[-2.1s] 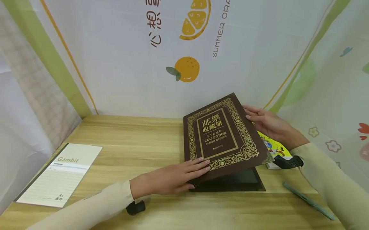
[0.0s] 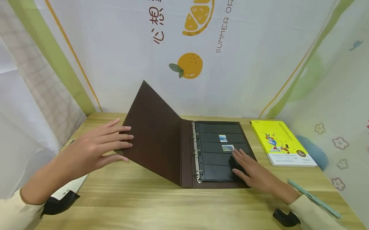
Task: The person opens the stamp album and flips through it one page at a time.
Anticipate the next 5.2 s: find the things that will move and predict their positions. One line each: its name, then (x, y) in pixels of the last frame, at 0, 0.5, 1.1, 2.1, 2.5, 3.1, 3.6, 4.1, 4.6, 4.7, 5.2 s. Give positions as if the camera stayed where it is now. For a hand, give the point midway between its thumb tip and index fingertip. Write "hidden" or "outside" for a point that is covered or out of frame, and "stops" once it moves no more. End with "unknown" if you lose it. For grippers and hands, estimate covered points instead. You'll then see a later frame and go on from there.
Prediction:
black album page with two blue landscape stamps: (224, 151) (224, 151) (224, 151) (224, 151) (225, 150) (225, 150) (225, 149) (227, 150) (228, 146) (229, 142) (221, 132)
left hand: (128, 154) (113, 173) (118, 185) (126, 183) (159, 178) (162, 180) unknown
right hand: (232, 162) (233, 166) (233, 166) (240, 127) (238, 126) (237, 130) (237, 120) (247, 128) (251, 137) (250, 133) (239, 115)

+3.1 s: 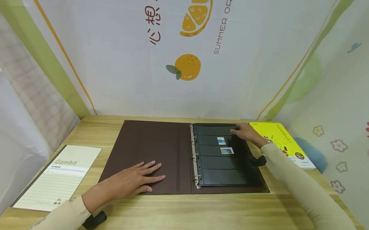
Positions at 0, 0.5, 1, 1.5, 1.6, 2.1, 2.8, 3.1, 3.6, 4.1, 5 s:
black album page with two blue landscape stamps: (223, 153) (223, 153) (224, 153) (226, 150) (227, 146) (219, 136) (211, 134) (209, 132) (201, 124) (168, 145) (168, 152)
right hand: (235, 133) (235, 122) (246, 131) (249, 140) (249, 136) (238, 118) (223, 111) (215, 111) (203, 111) (215, 154) (226, 175)

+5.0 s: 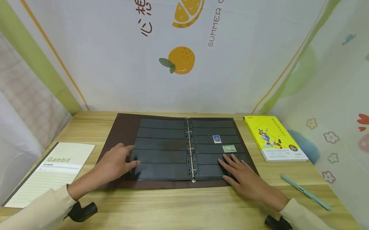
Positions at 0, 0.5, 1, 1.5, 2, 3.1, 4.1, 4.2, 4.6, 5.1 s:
black album page with blue and green stamps: (220, 148) (220, 148) (220, 148) (221, 150) (220, 149) (222, 148) (214, 132) (213, 132) (208, 130) (201, 128)
left hand: (139, 156) (162, 176) (162, 177) (162, 179) unknown
right hand: (221, 170) (221, 170) (232, 129) (232, 117) (231, 114) (244, 139) (233, 111) (231, 110) (222, 107) (211, 104)

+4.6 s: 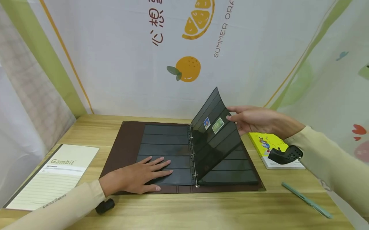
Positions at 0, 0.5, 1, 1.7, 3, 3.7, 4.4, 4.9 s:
black album page with blue and green stamps: (214, 135) (209, 132) (209, 133) (204, 129) (164, 151) stops
right hand: (227, 113) (218, 110) (217, 111) (211, 111) (225, 170) (225, 171) (225, 170) (227, 129)

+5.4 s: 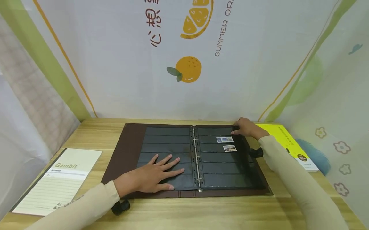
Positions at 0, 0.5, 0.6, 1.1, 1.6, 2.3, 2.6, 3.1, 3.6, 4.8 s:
black album page with wide blue and brown stamps: (227, 157) (227, 156) (227, 155) (228, 154) (229, 154) (226, 138) (223, 137) (218, 137) (218, 137) (186, 139)
right hand: (234, 130) (234, 127) (235, 126) (242, 129) (253, 152) (246, 127) (247, 125) (238, 123) (235, 122) (220, 136)

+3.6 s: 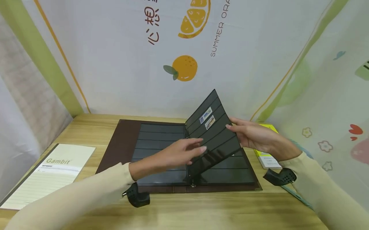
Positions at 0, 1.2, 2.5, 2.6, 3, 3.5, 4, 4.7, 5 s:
black album page with wide blue and brown stamps: (213, 134) (182, 136) (160, 152) stops
black album page with cream and blue-white stamps: (227, 169) (227, 169) (227, 169) (227, 169) (227, 169) (227, 169) (219, 153) stops
left hand: (204, 146) (180, 126) (138, 160) (138, 161) (153, 158) (172, 170) unknown
right hand: (229, 120) (214, 134) (227, 169) (227, 169) (227, 169) (227, 131) (227, 130) (231, 128) (234, 141)

